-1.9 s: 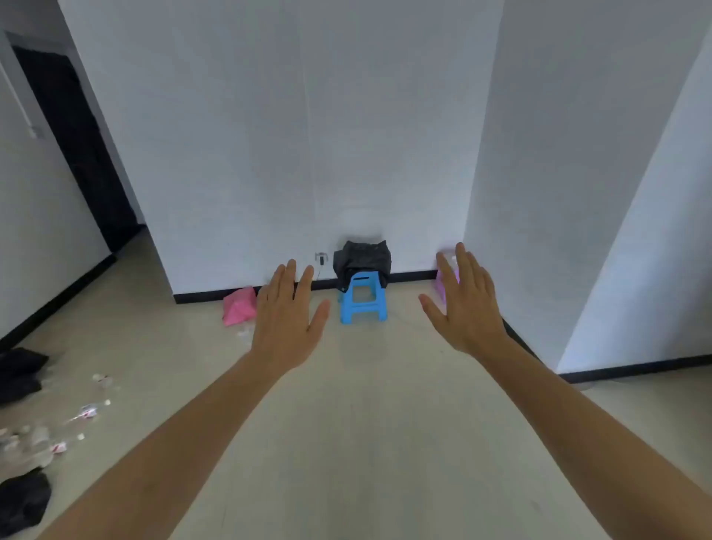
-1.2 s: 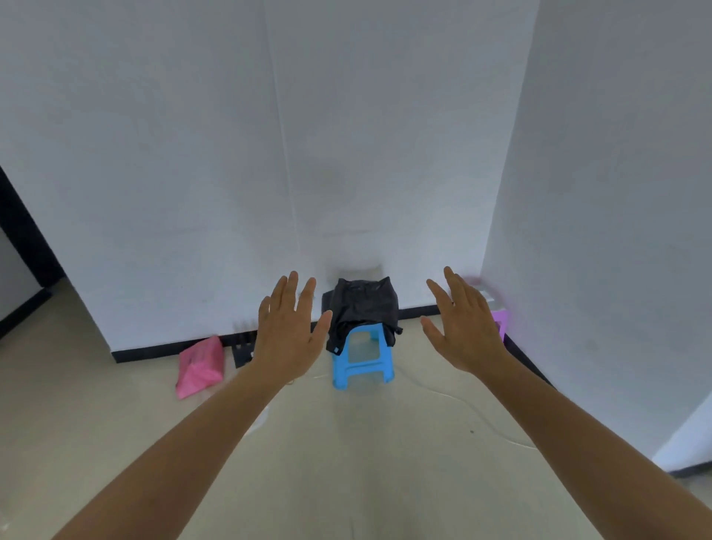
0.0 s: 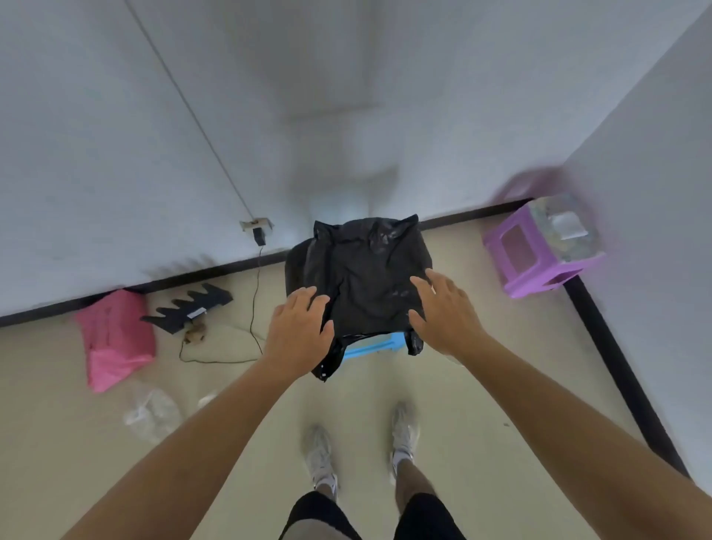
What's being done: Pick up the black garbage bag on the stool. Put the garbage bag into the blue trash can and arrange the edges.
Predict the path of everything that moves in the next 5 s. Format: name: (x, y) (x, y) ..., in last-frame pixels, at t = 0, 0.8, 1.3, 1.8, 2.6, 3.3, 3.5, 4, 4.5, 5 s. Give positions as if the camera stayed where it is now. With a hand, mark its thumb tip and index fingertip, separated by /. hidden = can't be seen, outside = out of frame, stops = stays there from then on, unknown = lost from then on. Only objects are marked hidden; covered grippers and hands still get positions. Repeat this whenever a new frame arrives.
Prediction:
black garbage bag: (367, 278) (371, 266) (410, 263) outside hidden hidden hidden hidden hidden hidden
left hand: (330, 319)/(323, 294) (349, 325)/(347, 310) (364, 300)/(387, 269) outside/(663, 528) unknown
right hand: (411, 307)/(417, 273) (402, 297)/(397, 294) (510, 315)/(506, 304) outside unknown

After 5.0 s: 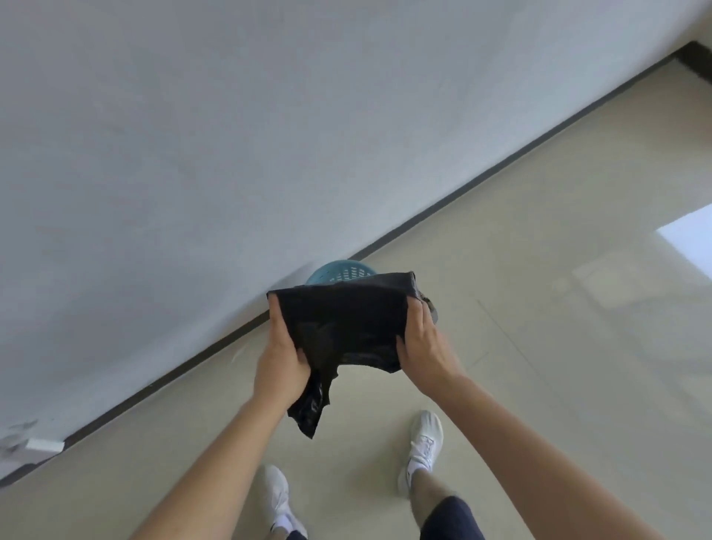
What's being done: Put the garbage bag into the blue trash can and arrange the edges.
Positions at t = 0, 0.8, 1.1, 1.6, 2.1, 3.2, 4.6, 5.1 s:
black garbage bag: (347, 325) (330, 316) (342, 303) (337, 320) (341, 319) (345, 317) (343, 307) (348, 302)
blue perforated trash can: (340, 274) (340, 274) (340, 274) (340, 274) (340, 274) (356, 314) stops
left hand: (303, 344)/(271, 290) (309, 329)/(300, 304) (328, 302)/(322, 279) (304, 305)/(315, 295) (299, 302)/(304, 286) (314, 292)/(321, 305) (349, 330)/(350, 329) (338, 334)/(347, 326)
right hand: (404, 335)/(402, 298) (371, 317)/(353, 293) (372, 293)/(351, 272) (365, 325)/(362, 305) (384, 283)/(373, 271) (371, 288)/(379, 287) (376, 282)/(379, 277) (402, 280)/(398, 281)

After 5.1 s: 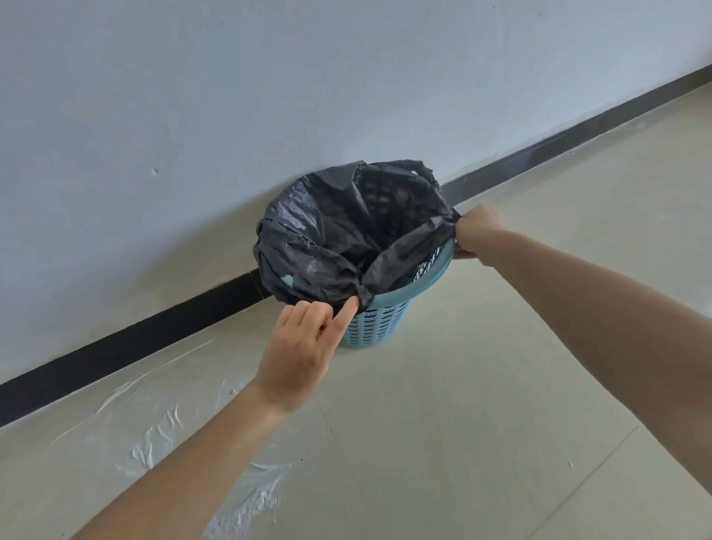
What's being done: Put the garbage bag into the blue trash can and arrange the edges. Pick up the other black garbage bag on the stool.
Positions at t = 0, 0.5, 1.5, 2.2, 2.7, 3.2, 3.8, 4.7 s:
black garbage bag: (350, 232) (359, 223) (356, 232) (366, 256) (364, 247) (346, 231) hidden hidden
blue perforated trash can: (375, 295) (399, 286) (382, 312) (369, 343) (367, 333) (356, 320) hidden hidden
left hand: (323, 317)/(347, 295) (392, 285)/(375, 268) (389, 292)/(351, 299) (366, 333)/(313, 311) (345, 259)/(321, 223) (324, 263)/(298, 230) unknown
right hand: (464, 231)/(456, 230) (471, 224)/(450, 249) (459, 251)/(460, 272) (421, 238)/(406, 199) (418, 242)/(441, 194) (406, 223)/(424, 178) unknown

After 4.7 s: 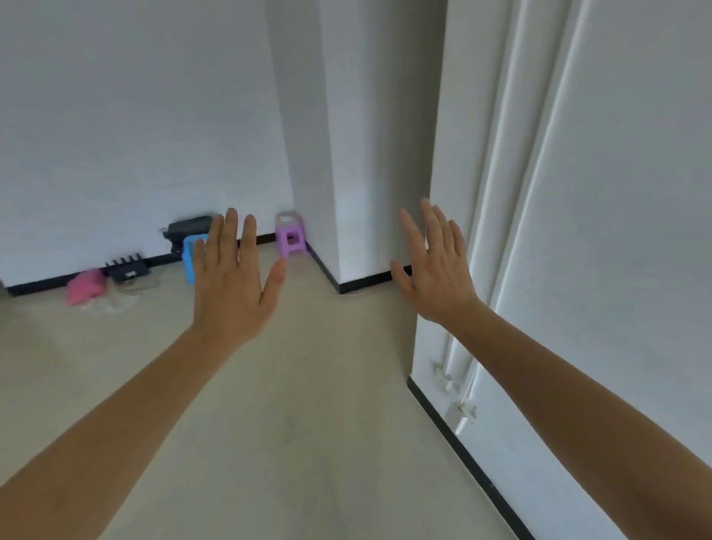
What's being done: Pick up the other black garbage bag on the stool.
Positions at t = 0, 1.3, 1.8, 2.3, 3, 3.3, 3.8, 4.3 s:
black garbage bag: (189, 229) (189, 229) (189, 229) (189, 229) (189, 229) (189, 229) (188, 215) (183, 190)
left hand: (278, 259)/(246, 222) (159, 173)/(142, 164) (174, 161)/(164, 155) (159, 172)/(151, 167) (177, 211)/(173, 209) (188, 234)/(185, 230) (176, 215)/(179, 214) (171, 179)/(173, 179)
right hand: (396, 261)/(406, 215) (199, 179)/(198, 163) (198, 168)/(198, 156) (186, 172)/(185, 164) (193, 209)/(196, 204) (198, 233)/(200, 226) (198, 210)/(197, 210) (193, 182)/(198, 183)

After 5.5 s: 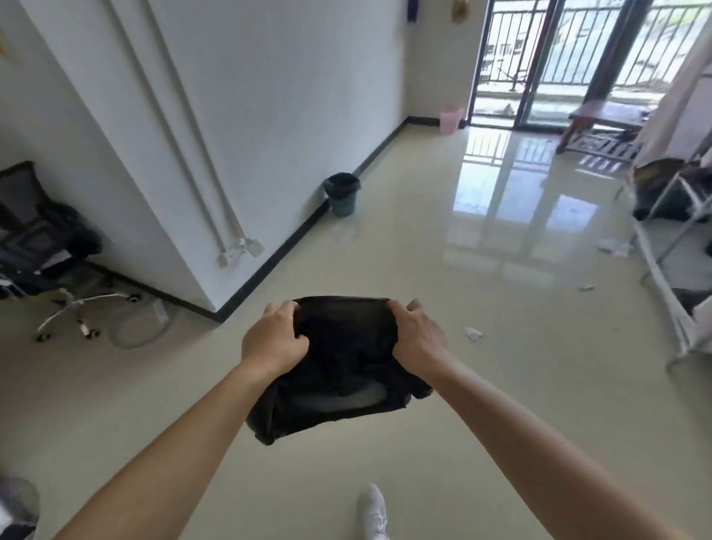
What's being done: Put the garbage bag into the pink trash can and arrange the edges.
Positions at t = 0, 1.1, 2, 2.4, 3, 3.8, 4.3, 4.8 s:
black garbage bag: (343, 362) (481, 128) (491, 63) (475, 53) (469, 50) (459, 48) (456, 75) (450, 105)
left hand: (302, 335)/(297, 306) (464, 104)/(452, 96) (478, 64)/(476, 42) (464, 46)/(457, 39) (457, 50)/(460, 35) (450, 52)/(448, 41) (450, 79)/(448, 68) (442, 106)/(441, 97)
right hand: (405, 339)/(390, 305) (515, 123)/(511, 107) (510, 63)/(514, 46) (489, 45)/(490, 38) (489, 53)/(488, 42) (471, 49)/(473, 39) (468, 74)/(468, 68) (458, 107)/(457, 100)

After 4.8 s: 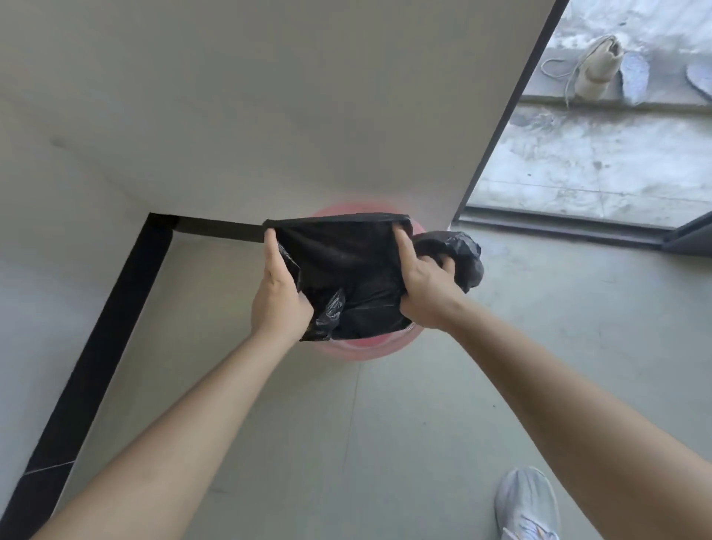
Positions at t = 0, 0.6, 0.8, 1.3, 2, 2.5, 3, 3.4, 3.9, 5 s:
black garbage bag: (350, 276) (349, 311) (361, 308) (357, 319) (369, 300) (357, 305) (346, 298) (342, 294) (358, 295) (347, 301)
pink perforated trash can: (362, 301) (362, 301) (362, 301) (362, 301) (374, 340) (366, 337) (359, 335) (358, 328) (362, 346) (336, 368)
left hand: (294, 293)/(262, 231) (321, 290)/(297, 249) (304, 286)/(291, 252) (294, 271)/(295, 260) (319, 292)/(315, 294) (297, 314)/(292, 318) (273, 323)/(281, 322) (274, 327)/(291, 330) (278, 352)/(288, 351) (274, 353)/(273, 351)
right hand: (414, 298)/(400, 224) (371, 286)/(369, 297) (442, 290)/(432, 271) (444, 300)/(438, 275) (433, 287)/(426, 279) (456, 322)/(450, 319) (406, 296)/(443, 303) (399, 311)/(416, 300) (451, 333)/(445, 335) (423, 366)/(413, 356)

